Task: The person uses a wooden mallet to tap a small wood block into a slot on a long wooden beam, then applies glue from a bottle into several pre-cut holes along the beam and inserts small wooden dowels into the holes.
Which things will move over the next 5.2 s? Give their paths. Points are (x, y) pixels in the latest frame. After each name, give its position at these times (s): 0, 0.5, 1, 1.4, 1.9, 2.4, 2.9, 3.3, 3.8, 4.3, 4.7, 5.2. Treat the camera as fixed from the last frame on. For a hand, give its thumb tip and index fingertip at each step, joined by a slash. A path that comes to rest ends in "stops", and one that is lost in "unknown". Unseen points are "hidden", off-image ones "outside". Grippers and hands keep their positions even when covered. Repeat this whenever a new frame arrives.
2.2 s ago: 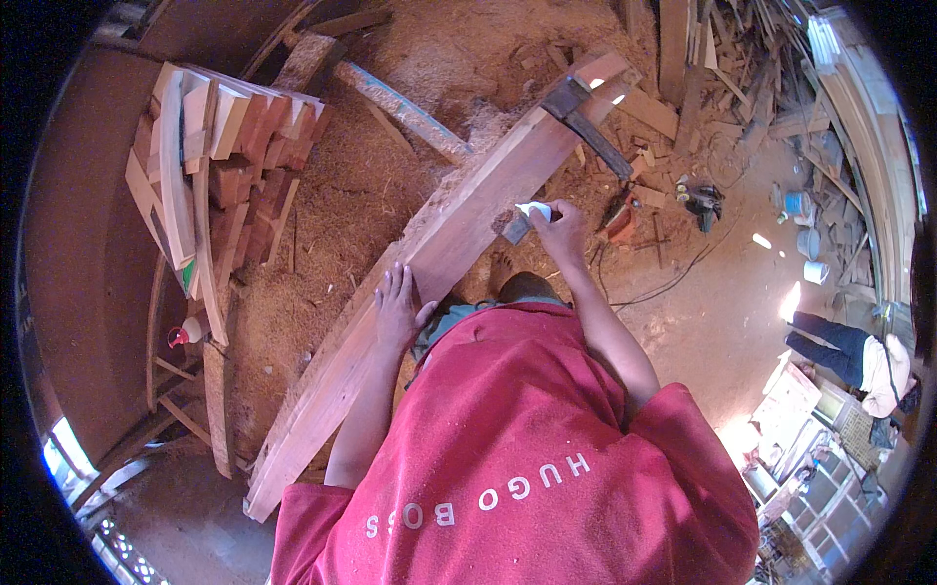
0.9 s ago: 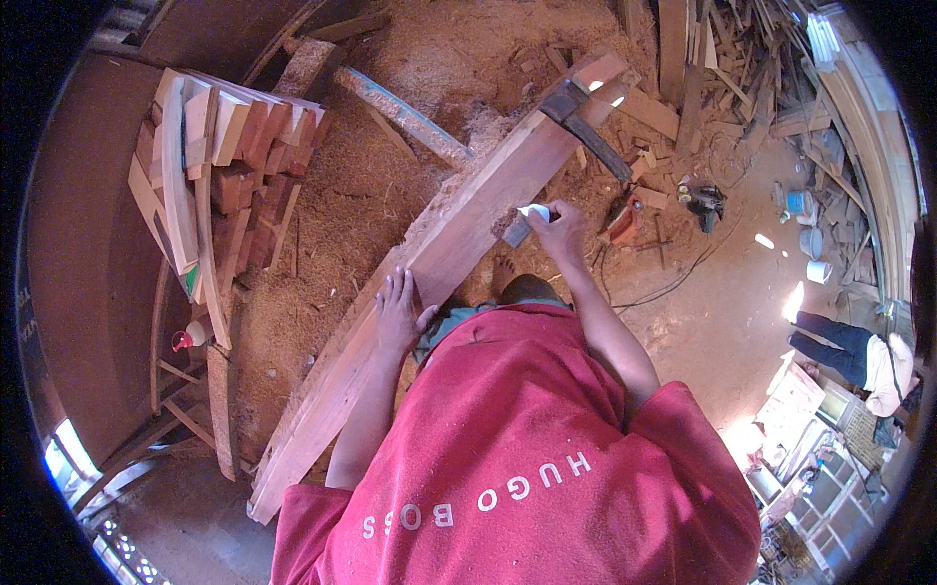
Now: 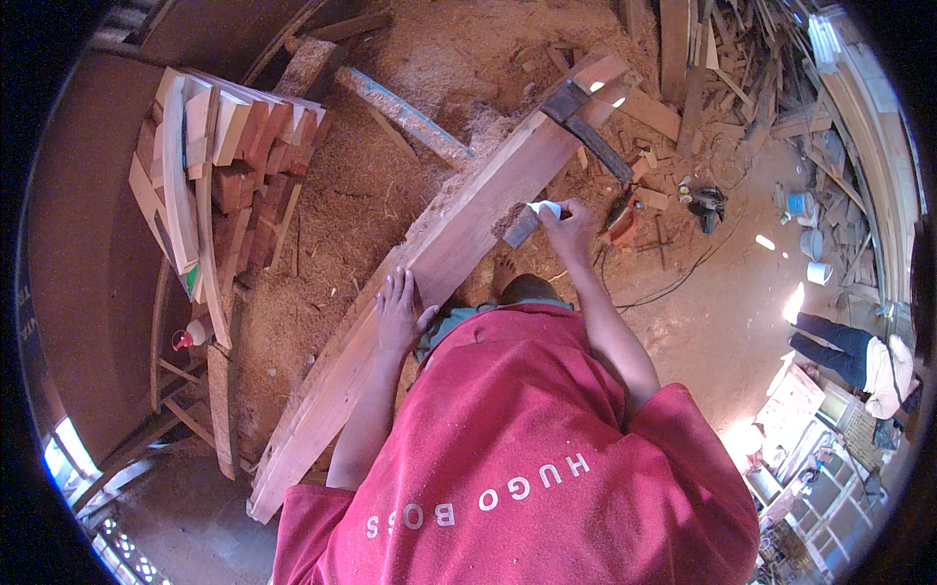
small white glue bottle: (546, 209) (549, 207) (547, 208) (538, 211) (529, 216) (525, 217) (522, 219) (517, 221) (565, 196) (617, 167) (630, 174) (615, 183)
right hand: (540, 209)/(550, 211) (541, 207)/(550, 210) (540, 209)/(551, 212) (534, 210)/(545, 211) (523, 216)/(535, 216) (518, 220)/(528, 221) (515, 220)/(526, 220) (510, 223)/(520, 224) (563, 196)/(567, 199) (617, 173)/(620, 169) (628, 179)/(631, 177) (615, 191)/(618, 187)

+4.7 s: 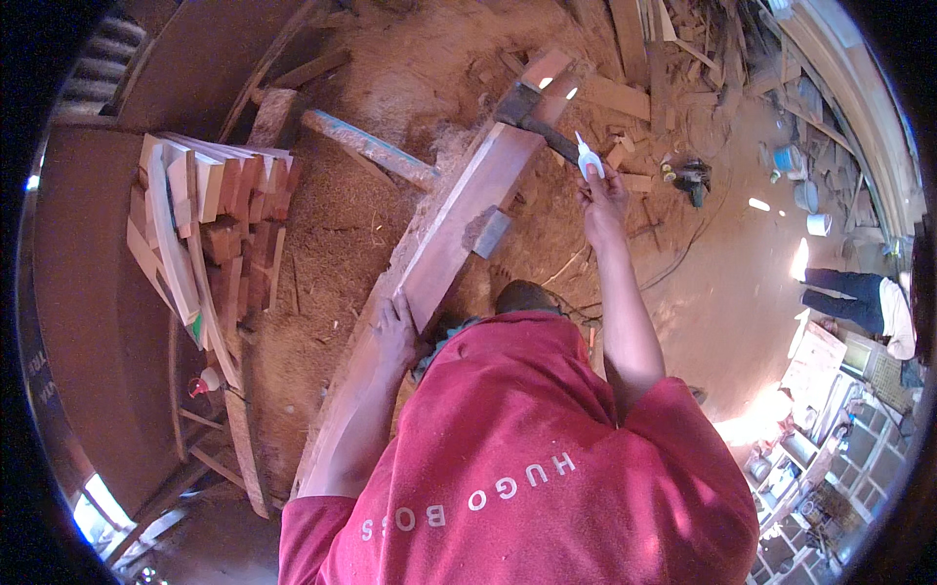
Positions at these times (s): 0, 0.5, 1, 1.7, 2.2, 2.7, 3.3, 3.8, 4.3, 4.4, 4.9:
small white glue bottle: (590, 162) (575, 174) (574, 184) (519, 199) (499, 202) (495, 201) (474, 197) (501, 194) (453, 189) (438, 189) (414, 201)
long wooden beam with inset block: (414, 292) (408, 296) (389, 290) (378, 275) (384, 277) stops
left hand: (421, 345)/(393, 291) (410, 353)/(395, 292) (384, 321)/(373, 305) (374, 302)/(364, 288) (376, 300)/(370, 287) stops
right hand: (588, 167)/(592, 164) (575, 182)/(580, 178) (570, 191)/(571, 185) (510, 207)/(515, 197) (490, 209)/(497, 197) (487, 210)/(493, 198) (471, 204)/(481, 194) (492, 200)/(499, 190) (453, 198)/(461, 187) (440, 197)/(448, 186) (411, 206)/(421, 196)

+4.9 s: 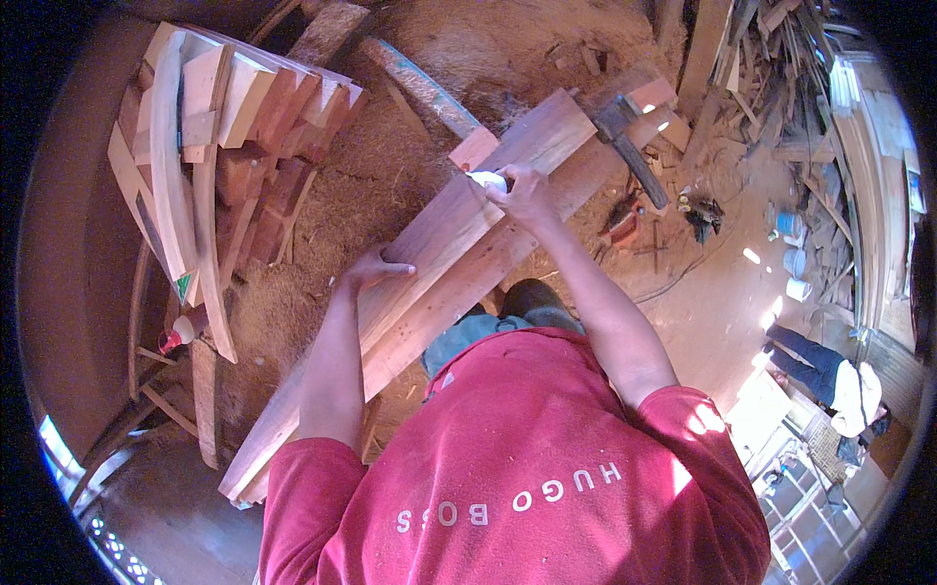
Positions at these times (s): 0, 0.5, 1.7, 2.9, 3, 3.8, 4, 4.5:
small white glue bottle: (489, 181) (509, 164) (508, 179) (515, 166) (518, 165) (526, 182) (523, 186) (563, 185)
right hand: (486, 186)/(497, 178) (508, 172)/(515, 166) (508, 187)/(516, 180) (510, 171)/(522, 168) (511, 169)/(523, 167) (520, 188)/(532, 186) (517, 193)/(528, 191) (555, 192)/(559, 187)

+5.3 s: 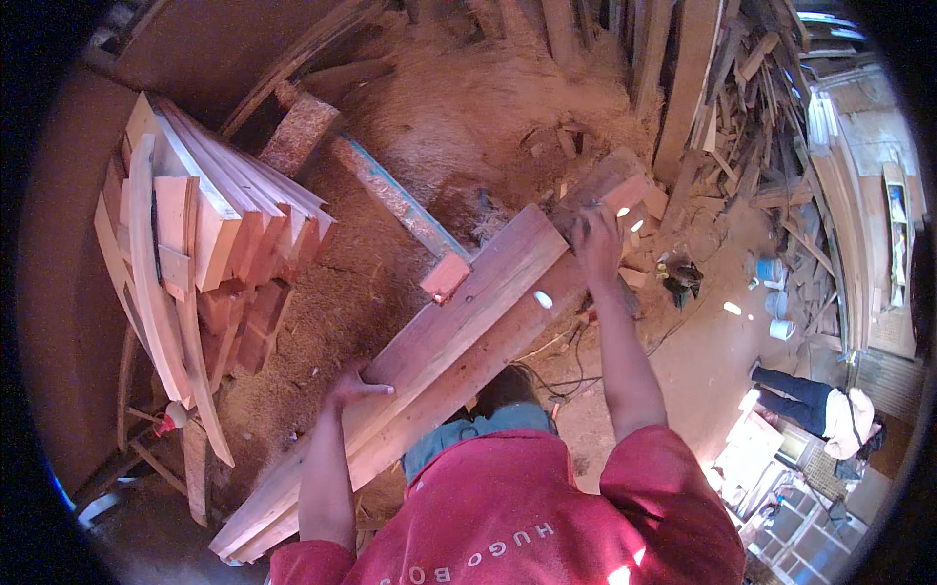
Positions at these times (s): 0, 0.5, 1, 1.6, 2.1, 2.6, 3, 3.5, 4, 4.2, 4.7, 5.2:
small white glue bottle: (543, 300) (543, 300) (543, 300) (543, 300) (543, 300) (543, 300) (543, 300) (543, 300) (543, 300) (543, 300) (543, 295) (490, 318)
right hand: (582, 224)/(586, 212) (565, 181)/(568, 179) (566, 181)/(572, 177) (472, 303)/(475, 297) (484, 316)/(479, 286) (462, 322)/(488, 283) (449, 327)/(468, 287) (458, 326)/(469, 288) (461, 330)/(482, 289) (448, 364)/(450, 331) (535, 299)/(548, 286) (488, 317)/(496, 313)

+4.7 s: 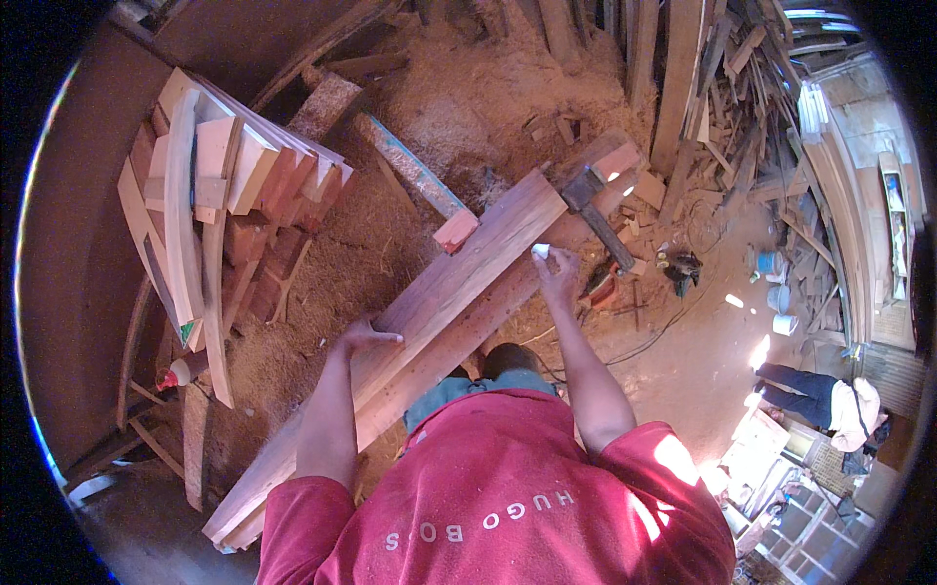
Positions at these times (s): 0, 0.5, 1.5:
small white glue bottle: (542, 252) (492, 268) (492, 268)
right hand: (534, 258)/(547, 247) (491, 271)/(498, 269) (489, 269)/(495, 269)

